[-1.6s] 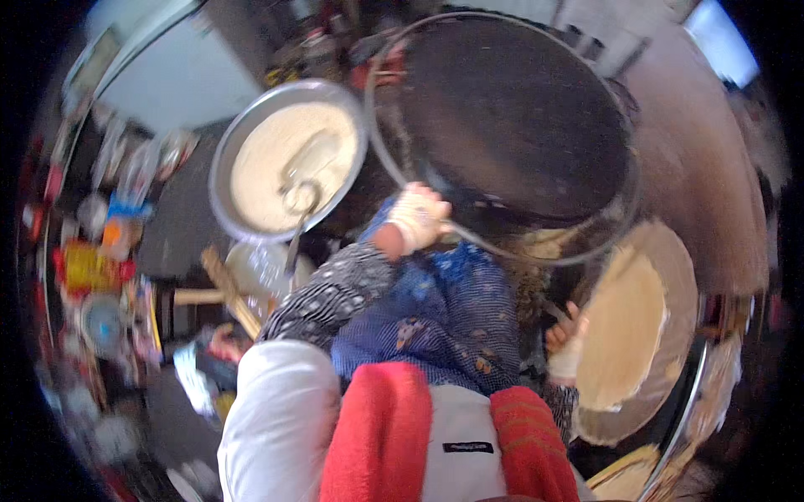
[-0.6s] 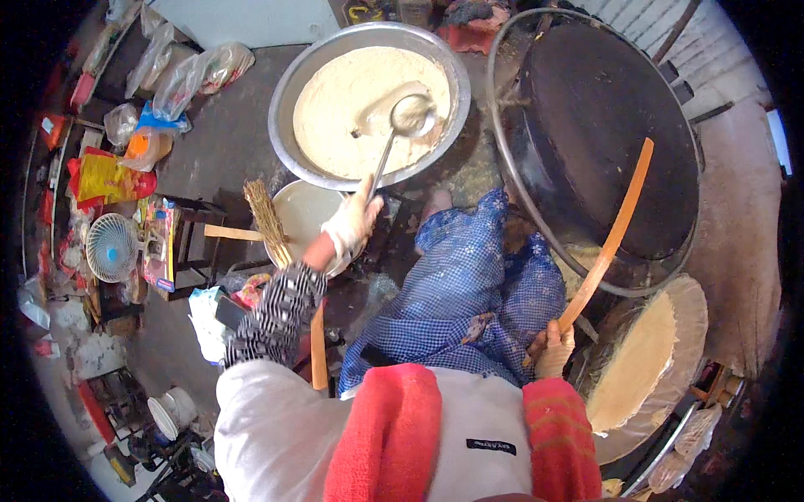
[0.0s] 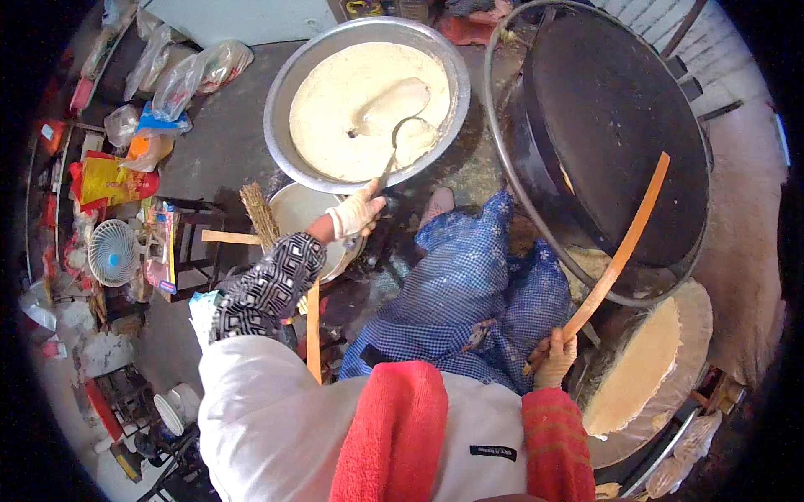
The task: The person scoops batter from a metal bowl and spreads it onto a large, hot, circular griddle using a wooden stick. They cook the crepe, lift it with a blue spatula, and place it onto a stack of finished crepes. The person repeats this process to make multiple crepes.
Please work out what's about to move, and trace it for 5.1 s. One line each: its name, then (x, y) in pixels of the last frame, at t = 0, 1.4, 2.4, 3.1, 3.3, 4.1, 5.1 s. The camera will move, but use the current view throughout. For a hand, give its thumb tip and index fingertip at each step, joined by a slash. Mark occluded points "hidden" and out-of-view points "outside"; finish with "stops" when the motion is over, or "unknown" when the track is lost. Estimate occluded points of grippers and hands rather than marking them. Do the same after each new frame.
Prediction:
metal ladle with blue handle: (387, 169) (377, 195) (489, 189) (633, 206) (632, 216) (370, 191) (366, 214)
long flat wooden spreading stick: (624, 251) (645, 283) (672, 201) (677, 209) (679, 207) (634, 200) (647, 200)
left hand: (385, 202)/(380, 182) (332, 196)/(342, 205) (428, 197)/(436, 163) (526, 175)/(571, 175) (528, 187)/(569, 183) (357, 211)/(356, 192) (559, 262)/(572, 236)
right hand: (558, 329)/(559, 333) (576, 322)/(568, 323) (601, 247)/(599, 254) (622, 253)/(620, 259) (623, 252)/(623, 258) (621, 279)/(625, 286) (629, 274)/(635, 280)

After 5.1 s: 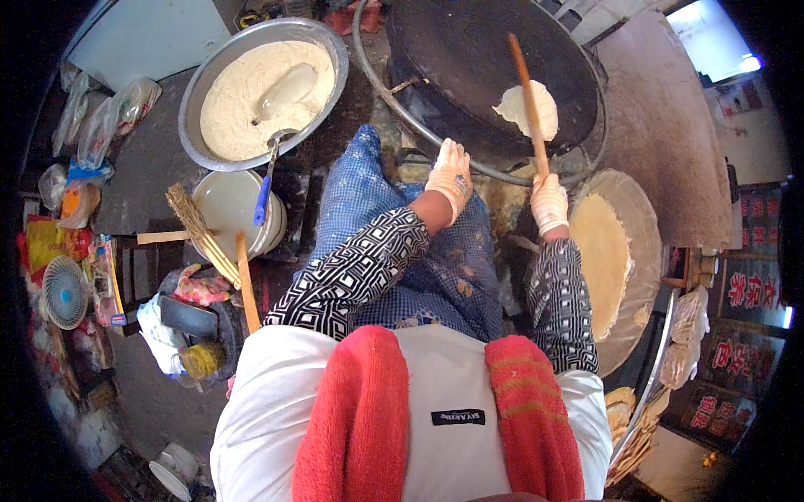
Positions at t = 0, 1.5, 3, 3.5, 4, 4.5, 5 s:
long flat wooden spreading stick: (530, 107) (520, 99) (520, 108) (559, 115) (542, 116) (543, 111) (559, 122)
left hand: (459, 177)/(465, 152) (419, 144)/(413, 118) (421, 139)/(419, 117) (401, 120)/(395, 98) (448, 161)/(444, 132) (429, 163)/(425, 129) (394, 139)/(391, 105)
right hand: (536, 175)/(546, 181) (540, 175)/(549, 179) (543, 187)/(550, 190) (563, 181)/(571, 187) (558, 185)/(563, 191) (550, 168)/(552, 177) (561, 178)/(560, 185)

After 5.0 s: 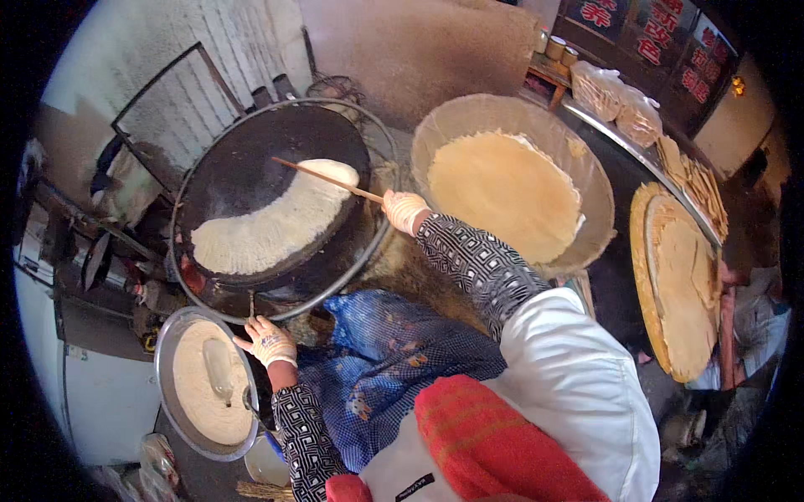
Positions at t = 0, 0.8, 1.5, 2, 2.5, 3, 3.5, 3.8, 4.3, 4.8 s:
long flat wooden spreading stick: (332, 181) (308, 202) (326, 186) (310, 196) (328, 179) (311, 211) (309, 189) (316, 185) (327, 183) (327, 194)
large round rotating griddle with metal ring: (276, 191) (264, 195) (264, 196) (261, 199) (263, 199) (266, 194) (268, 197) (262, 203) (258, 204) (253, 228)
left hand: (284, 332)/(257, 318) (309, 326)/(279, 312) (330, 317)/(301, 302) (303, 324)/(277, 312) (275, 327)/(253, 317) (319, 315)/(292, 299) (321, 323)/(296, 307) (302, 326)/(279, 317) (271, 328)/(247, 319) (323, 314)/(307, 302)
right hand: (382, 203)/(391, 204) (374, 216)/(384, 212) (385, 208)/(394, 204) (379, 209)/(388, 208) (388, 203)/(397, 199) (379, 229)/(388, 223) (371, 217)/(380, 213) (374, 208)/(386, 208) (390, 204)/(400, 198) (389, 202)/(398, 194)

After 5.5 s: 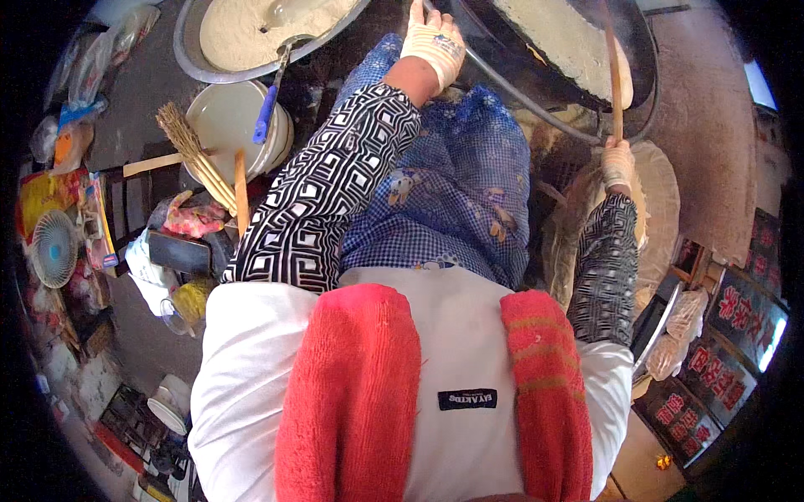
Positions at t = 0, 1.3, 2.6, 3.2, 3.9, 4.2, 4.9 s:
long flat wooden spreading stick: (616, 75) (613, 66) (592, 60) (602, 64) (596, 68) (598, 66) (597, 60)
large round rotating griddle with metal ring: (572, 25) outside outside (563, 1) (570, 1) outside outside
left hand: (453, 48)/(451, 23) (453, 64)/(454, 36) (478, 88)/(485, 61) (456, 54)/(454, 27) (446, 78)/(446, 46) (435, 82)/(441, 46) (405, 36)/(397, 8)
right hand: (610, 135)/(614, 144) (608, 136)/(611, 141) (599, 142)/(602, 149) (603, 144)/(607, 150) (588, 137)/(592, 144) (596, 135)/(597, 143) (592, 126)/(596, 132)

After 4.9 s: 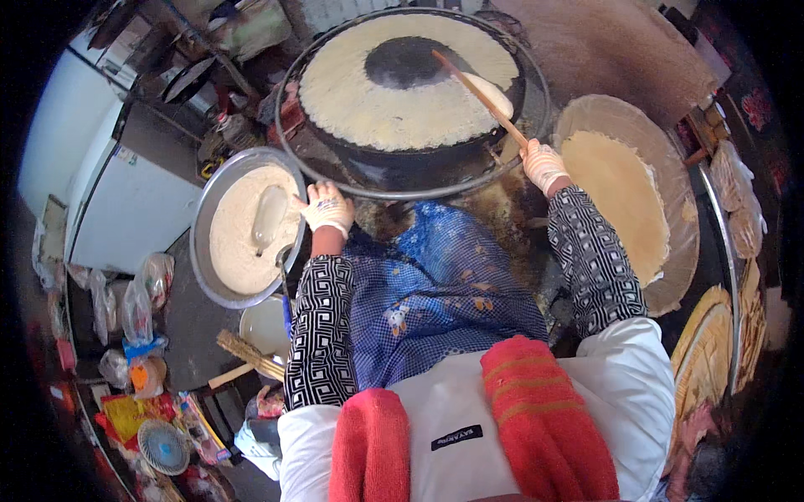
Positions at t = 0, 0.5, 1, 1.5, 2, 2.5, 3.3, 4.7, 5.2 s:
long flat wooden spreading stick: (482, 99) (474, 104) (457, 104) (466, 111) (473, 169) (463, 127) (469, 104) (484, 99) (439, 106)
large round rotating griddle with metal ring: (410, 80) (407, 86) (409, 86) (408, 82) (406, 89) (401, 87) (398, 99) (415, 112) (396, 94)
left hand: (348, 201)/(331, 184) (400, 214)/(385, 189) (360, 206)/(343, 185) (423, 213)/(412, 185) (390, 212)/(379, 189) (412, 213)/(403, 187) (368, 197)/(355, 179) (361, 190)/(355, 176) (380, 194)/(364, 178)
right hand: (523, 152)/(532, 152) (524, 155)/(534, 157) (511, 153)/(520, 153) (512, 160)/(522, 159) (544, 228)/(553, 224) (522, 170)/(531, 171) (530, 152)/(540, 152) (526, 143)/(537, 143) (507, 148)/(519, 146)

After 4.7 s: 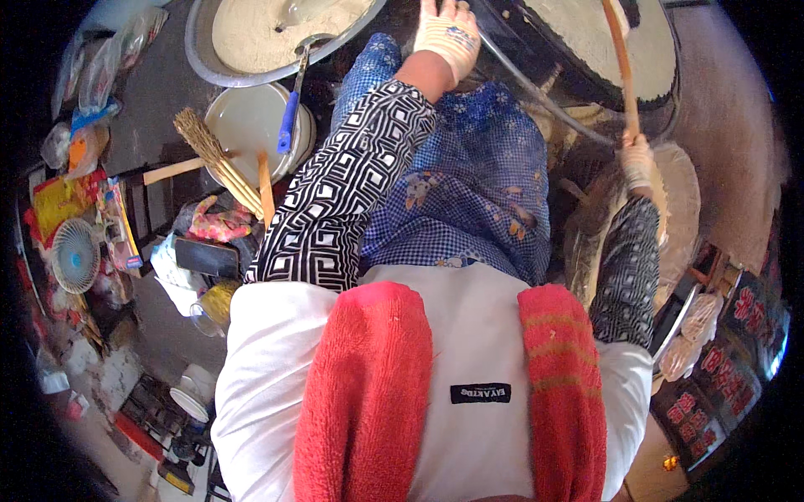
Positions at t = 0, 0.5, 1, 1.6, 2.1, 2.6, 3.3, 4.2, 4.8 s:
long flat wooden spreading stick: (624, 65) (586, 31) (622, 40) (624, 47) (623, 54) (616, 43) (611, 54) (624, 59) (636, 74)
large round rotating griddle with metal ring: (588, 23) outside outside outside outside outside (604, 2) outside (600, 3)
left hand: (466, 31)/(467, 13) (485, 51)/(481, 24) (483, 66)/(485, 40) (439, 12)/outside (488, 85)/(494, 52) (435, 30)/outside (488, 103)/(498, 64) (511, 117)/(514, 78) (451, 35)/(445, 6)
right hand: (625, 129)/(630, 137) (612, 118)/(619, 125) (625, 114)/(630, 123) (628, 122)/(633, 132) (626, 133)/(629, 139) (625, 124)/(630, 132) (624, 139)/(629, 144) (629, 135)/(628, 140) (637, 143)/(636, 151)

